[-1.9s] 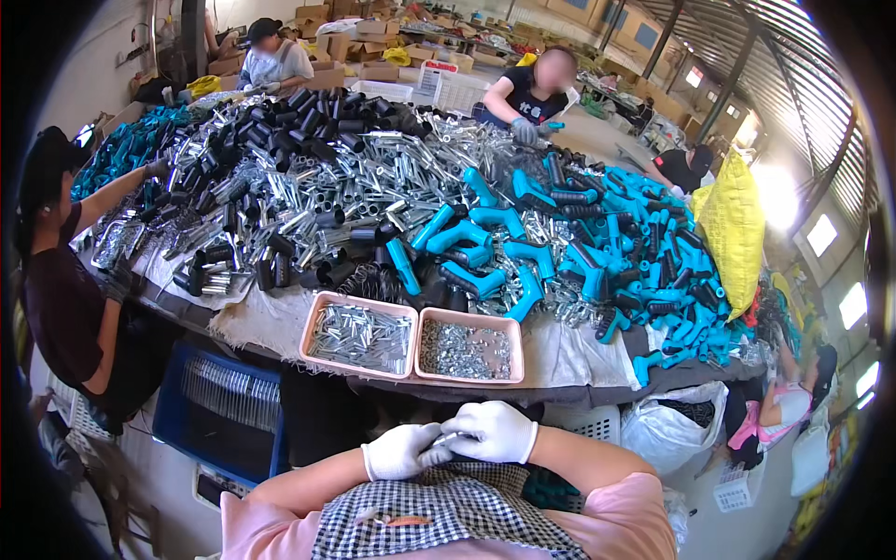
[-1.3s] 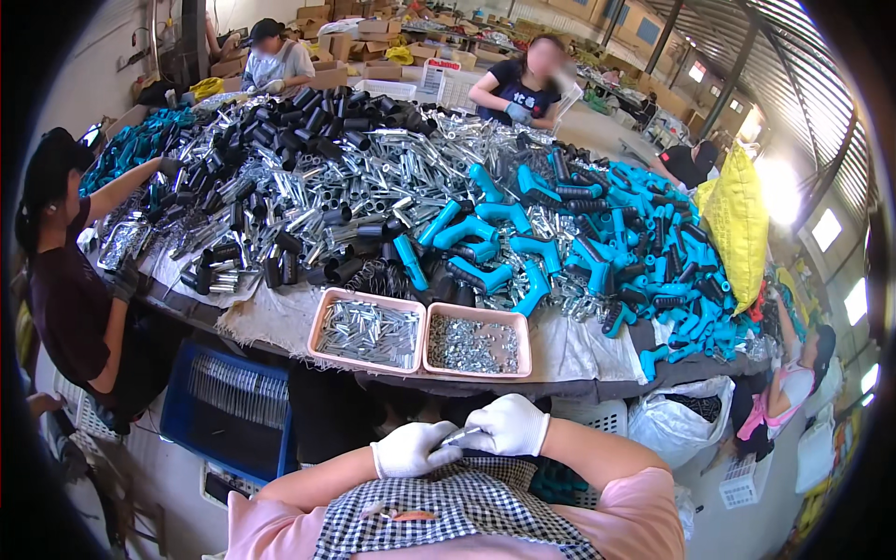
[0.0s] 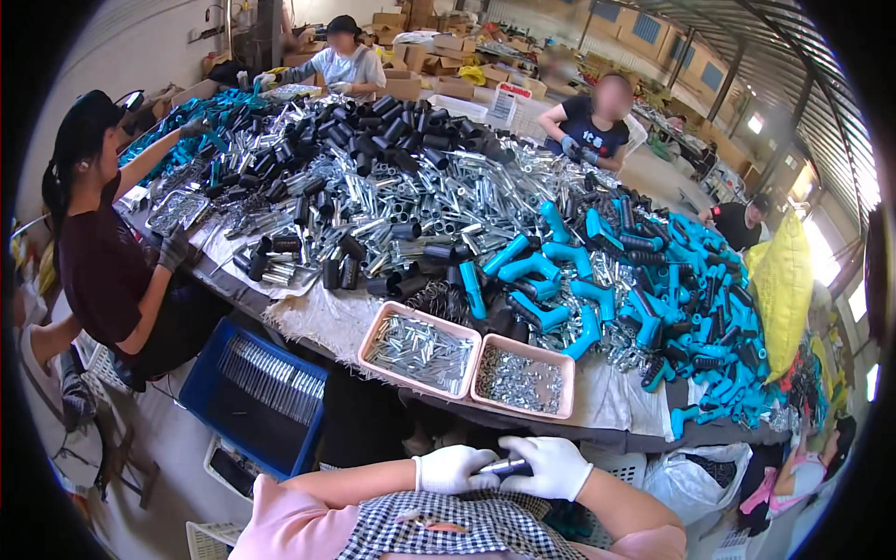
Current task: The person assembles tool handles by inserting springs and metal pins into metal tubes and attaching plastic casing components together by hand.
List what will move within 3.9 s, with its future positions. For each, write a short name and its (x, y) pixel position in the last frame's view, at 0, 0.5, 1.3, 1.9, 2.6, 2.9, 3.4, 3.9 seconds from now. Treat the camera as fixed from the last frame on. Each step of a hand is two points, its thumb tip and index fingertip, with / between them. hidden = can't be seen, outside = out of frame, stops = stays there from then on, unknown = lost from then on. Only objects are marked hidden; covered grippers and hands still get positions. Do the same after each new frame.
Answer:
teal and black assembled tool with metal tip: (504, 468) (506, 470) (500, 476) (505, 484) (484, 448) (484, 464) (470, 466) hidden
left hand: (497, 486)/(495, 466) (496, 490)/(493, 474) (498, 492)/(495, 477) (494, 499)/(494, 483) (443, 421)/(454, 424) (476, 454)/(482, 463) (467, 443)/(474, 448) (450, 462)/(450, 457)
right hand: (501, 479)/(505, 456) (504, 478)/(505, 466) (503, 480)/(514, 472) (500, 494)/(515, 487) (509, 465)/(498, 454) (479, 467)/(477, 471) (466, 440)/(462, 443) (404, 438)/(405, 430)

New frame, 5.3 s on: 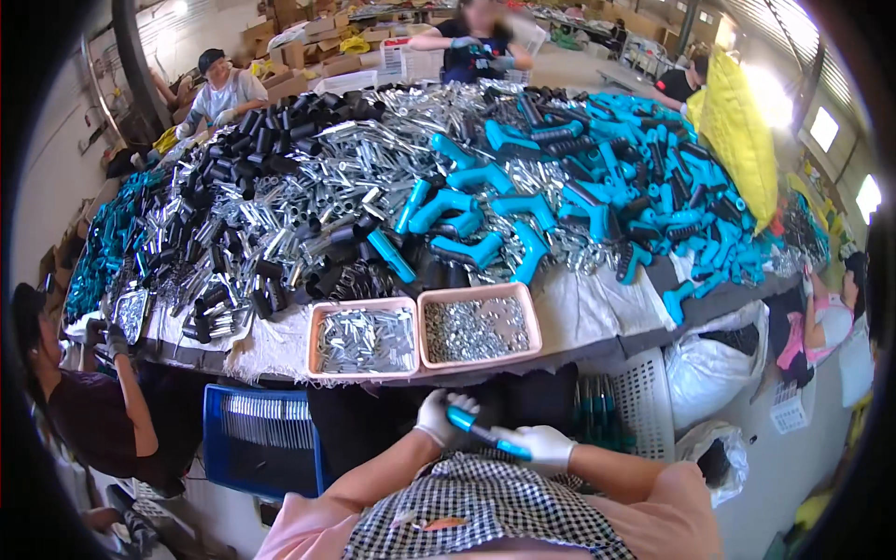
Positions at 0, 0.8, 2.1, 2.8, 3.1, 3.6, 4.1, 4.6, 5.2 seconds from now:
teal and black assembled tool with metal tip: (489, 435) (567, 494) hidden hidden hidden hidden hidden hidden hidden
slotted metal tube: hidden hidden hidden (497, 195) (467, 360) (477, 408) (498, 355) (495, 338) (487, 350)
short metal cylinder: hidden hidden hidden (304, 271) (332, 280) (465, 386) hidden hidden hidden
left hand: (433, 385)/(439, 396) (457, 331)/(450, 307) (382, 362)/(374, 353) (291, 242)/(291, 241) (317, 273)/(320, 280) (462, 410)/(474, 379) (360, 309)/(338, 289) (319, 269)/(337, 288) (330, 262)/(323, 270)
right hand: (521, 460)/(496, 433) (571, 481)/(575, 482) (404, 181)/(412, 176) (509, 202)/(497, 205) (472, 372)/(464, 361) (469, 437)/(460, 400) (505, 348)/(485, 359) (513, 357)/(497, 357) (502, 368)/(489, 357)

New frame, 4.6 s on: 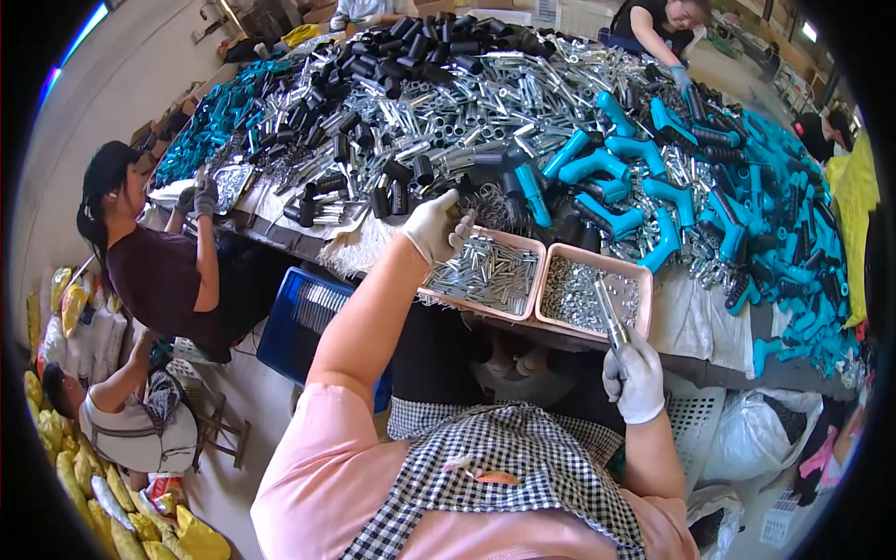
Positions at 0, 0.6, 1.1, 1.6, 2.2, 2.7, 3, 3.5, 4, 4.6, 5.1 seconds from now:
slotted metal tube: (612, 316) (597, 325) (577, 347) (542, 379) (535, 373) (573, 315) (556, 232) (517, 224) (531, 229) (541, 288) (537, 368)
dark coil spring: hidden hidden (460, 278) (497, 370) hidden hidden hidden hidden hidden hidden hidden
small metal pin: hidden hidden hidden hidden hidden hidden hidden (490, 246) (477, 228) hidden hidden
left hand: (451, 187)/(466, 211) (466, 183)/(454, 189) (473, 289)/(478, 273) (515, 387)/(521, 361) (500, 373)/(516, 325) (480, 282)/(481, 252) (481, 274)/(490, 259) (486, 254)/(479, 246) (480, 232)/(477, 225) (485, 286)/(466, 241) (525, 387)/(518, 360)
right hand: (622, 343)/(605, 336) (604, 349)/(595, 333) (582, 364)/(585, 345) (554, 392)/(564, 377) (544, 388)/(539, 380) (564, 337)/(563, 326) (545, 251)/(549, 246) (527, 243)/(532, 220) (518, 253)/(534, 236) (549, 303)/(549, 286) (528, 375)/(535, 336)

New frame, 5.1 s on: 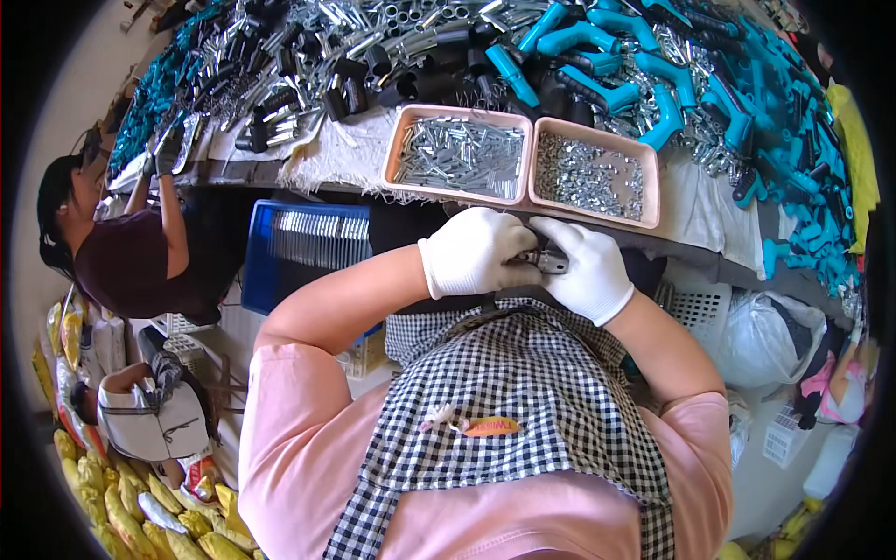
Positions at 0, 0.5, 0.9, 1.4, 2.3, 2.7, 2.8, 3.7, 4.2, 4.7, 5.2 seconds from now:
slotted metal tube: (540, 260) (531, 280) (518, 261) (507, 250) (485, 293) (485, 276) (485, 276) (514, 276) (545, 283) stops
long thin metal rod: hidden hidden hidden hidden hidden (338, 238) (345, 235) (415, 245) (442, 227) (498, 258) (505, 265)
left hand: (529, 283)/(517, 253) (518, 301)/(500, 283) (470, 278)/(471, 267) (459, 245)/(478, 229) (477, 313)/(467, 273) (345, 243)/(336, 245) (349, 241)/(341, 242) (390, 229)/(391, 228) (414, 208)/(412, 211) (477, 236)/(491, 244) (500, 253)/(509, 262)
right hand: (531, 269)/(534, 222) (532, 286)/(509, 237) (537, 279)/(517, 239) (519, 269)/(526, 246) (494, 309)/(483, 277) (493, 291)/(492, 268) (492, 290)/(491, 268) (522, 291)/(528, 269) (551, 302)/(560, 279) stops

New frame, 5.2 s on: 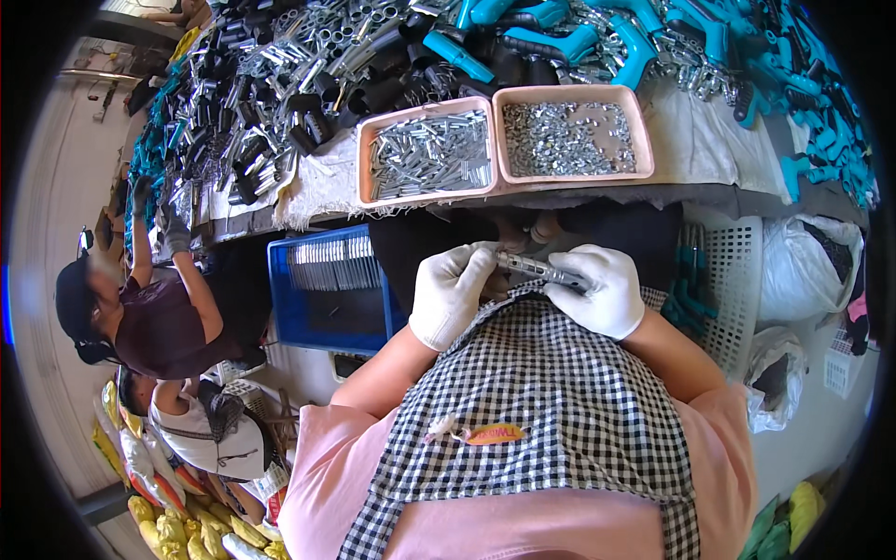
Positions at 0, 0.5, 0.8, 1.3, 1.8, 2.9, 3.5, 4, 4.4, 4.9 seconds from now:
teal plastic handle casing: (458, 56) (458, 56) (433, 49) (462, 142) (497, 291) (527, 243) (541, 269) (554, 270) (610, 214) (633, 209)
slotted metal tube: (538, 269) (561, 239) (578, 228) (576, 237) (564, 297) (515, 244) (552, 230) (584, 218) (610, 209) (636, 206)
small metal pin: hidden hidden hidden hidden hidden hidden hidden hidden (583, 245) (611, 233)
left hand: (485, 246)/(501, 251) (474, 143)/(485, 117) (476, 76)/(478, 74) (433, 121)/(436, 90) (470, 281)/(488, 277) (404, 150)/(405, 140) (515, 267)/(515, 263) (519, 263)/(521, 253) (575, 260)/(571, 249) (610, 254)/(594, 241)
right hand: (550, 286)/(557, 261) (568, 261)/(578, 233) (585, 252)/(593, 224) (583, 260)/(591, 233) (541, 313)/(550, 275) (530, 272)/(544, 245) (529, 291)/(543, 260) (540, 290)/(551, 266) (639, 227)/(585, 260) (672, 226)/(598, 257)

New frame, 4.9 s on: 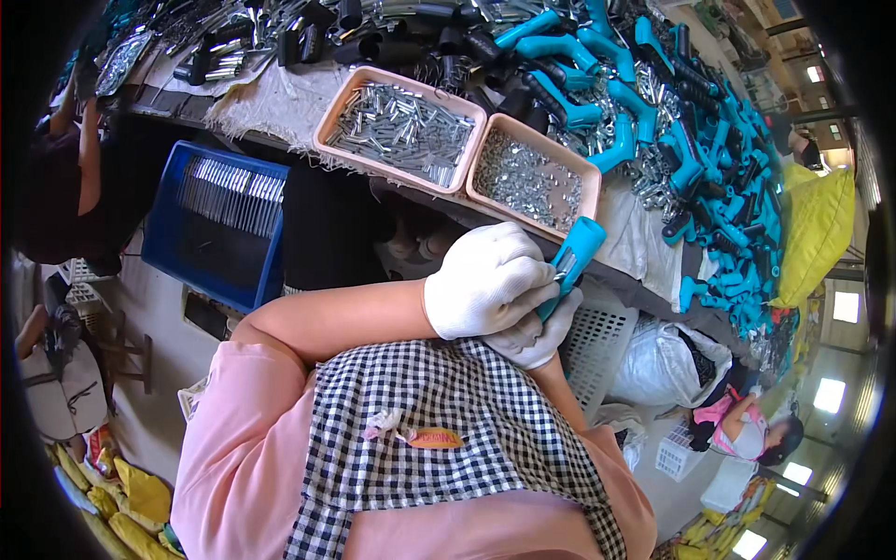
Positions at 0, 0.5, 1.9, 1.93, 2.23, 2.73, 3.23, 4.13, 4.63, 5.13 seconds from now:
teal plastic handle casing: (570, 265) (573, 268) (611, 259) (623, 260) (599, 261) (496, 286) (493, 265) (531, 243) (530, 272) (490, 296)
left hand: (546, 293)/(543, 278) (545, 294)/(537, 280) (511, 272)/(511, 258) (510, 274)/(510, 262) (501, 281)/(504, 272) (472, 303)/(462, 272) (479, 285)/(470, 256) (503, 179)/(494, 167) (522, 267)/(527, 243) (456, 296)/(499, 269)
right hand: (587, 290)/(519, 292) (586, 296)/(499, 281) (601, 288)/(624, 272) (609, 289)/(633, 271) (586, 294)/(609, 274) (510, 317)/(521, 281) (507, 289)/(517, 265) (538, 291)/(556, 255) (524, 294)/(542, 259) (506, 333)/(508, 276)

